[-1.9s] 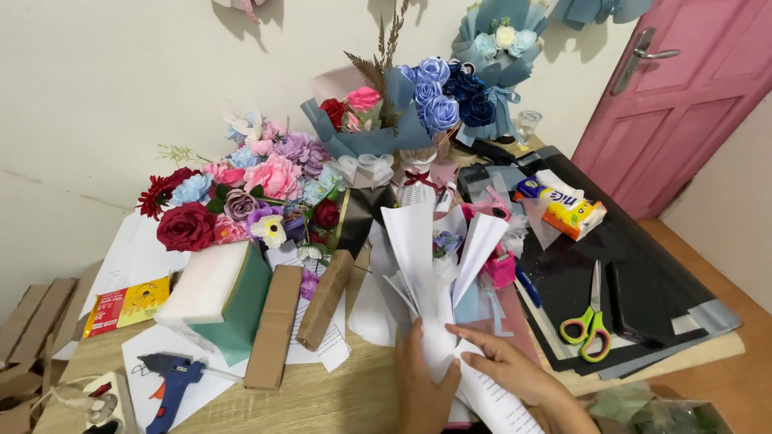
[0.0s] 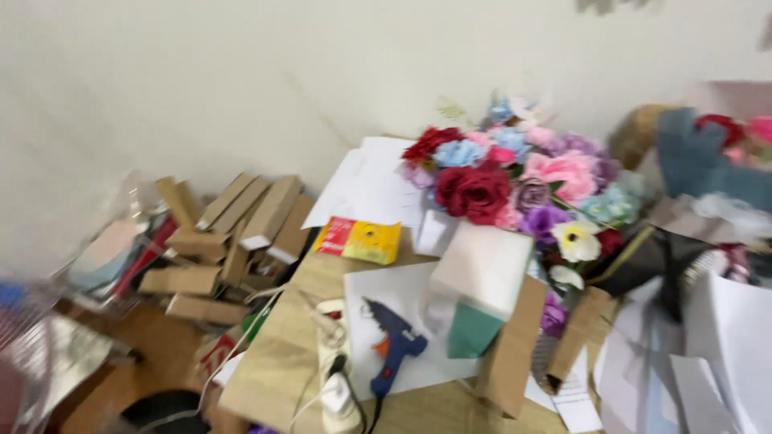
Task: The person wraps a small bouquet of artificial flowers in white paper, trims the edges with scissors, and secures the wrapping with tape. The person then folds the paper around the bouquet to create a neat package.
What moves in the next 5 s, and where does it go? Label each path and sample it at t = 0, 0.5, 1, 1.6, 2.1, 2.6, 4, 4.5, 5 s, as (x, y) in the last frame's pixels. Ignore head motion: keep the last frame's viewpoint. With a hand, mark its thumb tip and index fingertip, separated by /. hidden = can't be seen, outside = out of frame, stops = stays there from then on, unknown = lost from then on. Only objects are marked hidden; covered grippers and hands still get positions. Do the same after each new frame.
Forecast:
small bouquet wrapped in white paper: (730, 356) (730, 356) (730, 356) (736, 410) (747, 418) (737, 412) outside outside outside
white tulle piece: hidden outside outside outside outside (769, 387) outside outside outside

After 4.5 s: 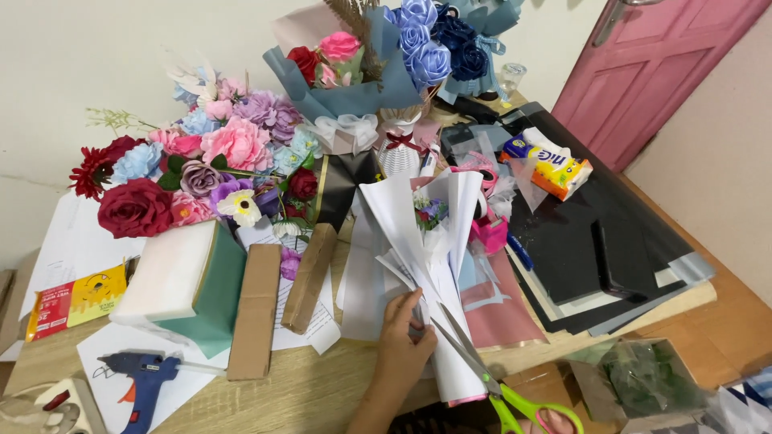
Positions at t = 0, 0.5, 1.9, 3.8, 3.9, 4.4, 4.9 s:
green-handled scissors: (505, 373) (469, 380) (460, 365) (488, 389) (483, 386) (476, 372) (475, 370)
white tulle piece: (435, 245) (440, 245) (438, 246) (427, 256) (427, 257) stops
left hand: (430, 329)/(423, 291) (439, 337)/(424, 291) (439, 341)/(424, 295) (452, 333)/(445, 298) stops

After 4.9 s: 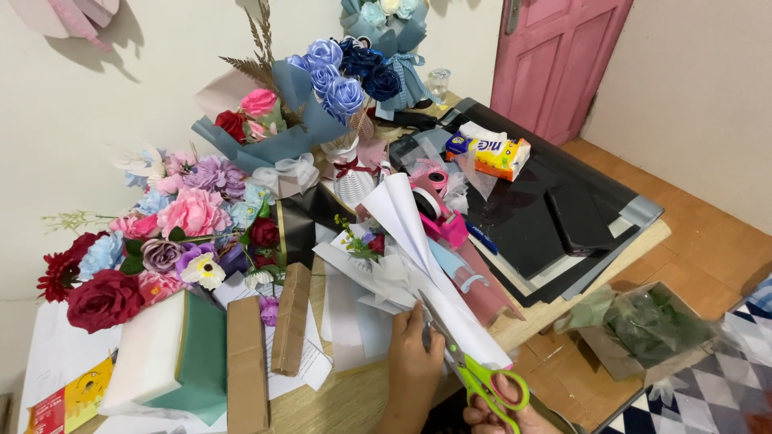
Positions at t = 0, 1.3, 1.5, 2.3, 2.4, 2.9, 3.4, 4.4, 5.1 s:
small bouquet wrapped in white paper: (405, 275) (417, 274) (420, 274) (416, 275) (418, 274) (415, 276) (416, 276) (424, 273) (423, 276)
green-handled scissors: (462, 359) (533, 378) (545, 384) (527, 378) (530, 378) (511, 360) (505, 354) (511, 336) (541, 372)
white tulle piece: (390, 271) (403, 260) (407, 258) (405, 259) (406, 258) (404, 261) (401, 263) (408, 260) (411, 256)
left hand: (431, 331)/(417, 301) (457, 322)/(441, 293) (460, 325)/(443, 293) (461, 330)/(445, 288) (460, 329)/(445, 289) (459, 331)/(442, 280) (463, 334)/(437, 270) (441, 317)/(432, 294) (450, 320)/(439, 288)
right hand: (501, 374)/(486, 405) (566, 426)/(584, 418) outside/(606, 428) (560, 422)/(577, 424) (561, 419)/(581, 424) (529, 403)/(550, 399) (523, 396)/(539, 393) (538, 367)/(540, 380) (557, 432)/(591, 408)

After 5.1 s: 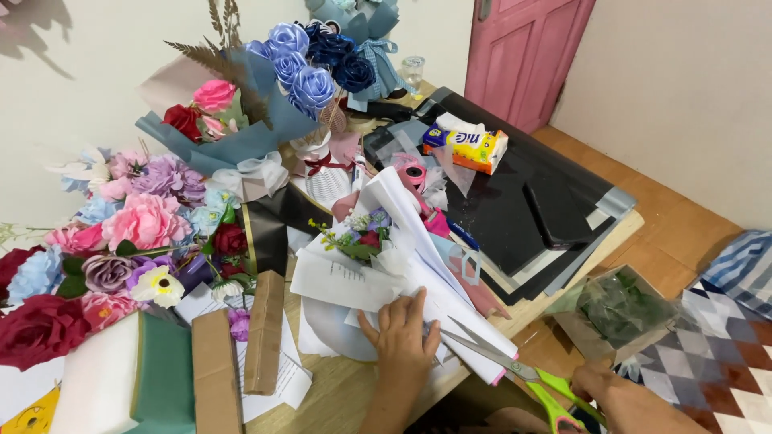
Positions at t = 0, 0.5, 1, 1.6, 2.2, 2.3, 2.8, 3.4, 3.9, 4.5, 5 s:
green-handled scissors: (528, 375) (497, 352) (492, 346) (485, 344) (509, 342) (505, 359) (522, 358) (499, 259) (490, 264) stops
white tulle piece: (392, 259) (390, 259) (388, 262) (389, 261) (393, 262) (394, 261) (395, 264) (397, 259) (394, 263) (390, 267) (405, 251)
left hand: (435, 324)/(422, 291) (434, 329)/(404, 289) (438, 328)/(385, 288) (440, 329)/(430, 309) (447, 323)/(432, 311) (449, 323)/(431, 297) (447, 325)/(421, 293) (412, 307)/(405, 285) (397, 292)/(386, 282) (386, 289)/(387, 287) (413, 295)/(400, 284)
right hand: outside/(578, 407) (511, 397)/(531, 372) (507, 384)/(527, 383) (501, 386)/(527, 382) (536, 382)/(543, 388) (538, 393)/(550, 396) (555, 396)/(568, 392) (508, 282)/(524, 276) (439, 290)/(434, 268) (402, 291)/(392, 244) (409, 264)/(405, 235)

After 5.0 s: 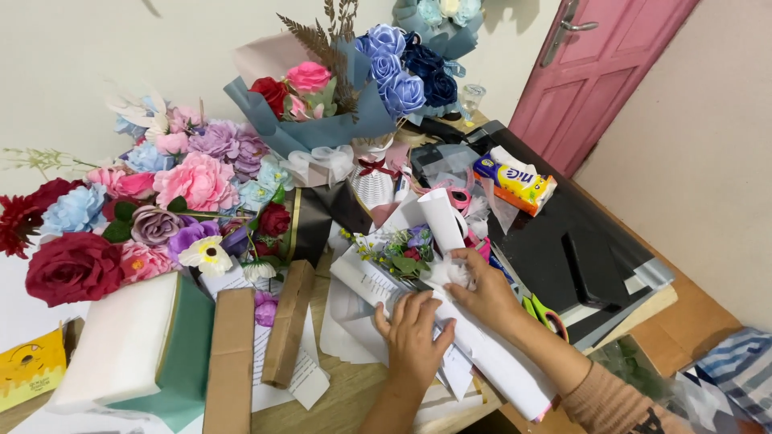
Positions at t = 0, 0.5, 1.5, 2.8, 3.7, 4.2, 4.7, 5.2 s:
small bouquet wrapped in white paper: (444, 299) (444, 297) (448, 300) (451, 303) (448, 304) (451, 307) (458, 309) (460, 311)
white tulle piece: (449, 274) (457, 270) (478, 278) (476, 278) (472, 299) (499, 311) (520, 296) (457, 309)
left hand: (451, 321)/(440, 306) (452, 320)/(442, 295) (465, 320)/(443, 296) (465, 313)/(454, 289) (464, 320)/(451, 308) (465, 321)/(456, 290) (511, 338)/(493, 302) (476, 315)/(465, 294)
right hand: (451, 288)/(452, 258) (453, 280)/(466, 256) (468, 280)/(473, 264) (474, 281)/(472, 260) (464, 307)/(470, 267) (498, 329)/(494, 280) (503, 315)/(510, 276) (473, 348)/(488, 284)

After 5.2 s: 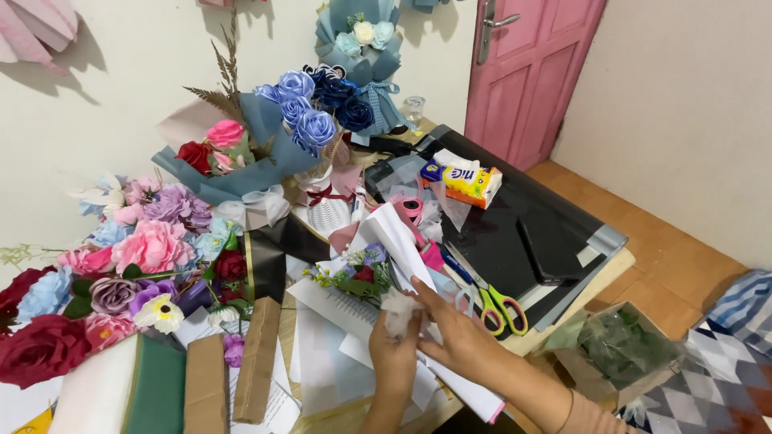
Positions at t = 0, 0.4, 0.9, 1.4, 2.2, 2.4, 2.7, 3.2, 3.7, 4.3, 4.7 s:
green-handled scissors: (485, 292) (484, 293) (530, 298) (446, 400) (419, 382) (427, 380) (480, 364) (496, 266) (487, 272) (479, 277) (472, 282)
white tulle piece: (401, 310) (370, 317) (362, 333) (363, 338) (366, 346) (360, 347) (343, 364) (311, 419) (229, 325) (230, 313) (231, 305)
left hand: (417, 312)/(407, 295) (369, 318)/(364, 312) (361, 332)/(354, 330) (364, 339)/(364, 330) (372, 346)/(371, 336) (365, 349)/(366, 339) (350, 361)/(351, 352) (323, 409)/(319, 388) (240, 332)/(245, 342) (269, 308)/(230, 291) (396, 355)/(401, 344)
right hand: (418, 343)/(416, 281) (490, 320)/(511, 314) (545, 340)/(537, 342) outside (445, 418)/(437, 432) (455, 414)/(437, 411) (525, 392)/(489, 386) (502, 282)/(520, 273) (486, 288)/(505, 280) (488, 298)/(498, 282) (428, 370)/(414, 358)

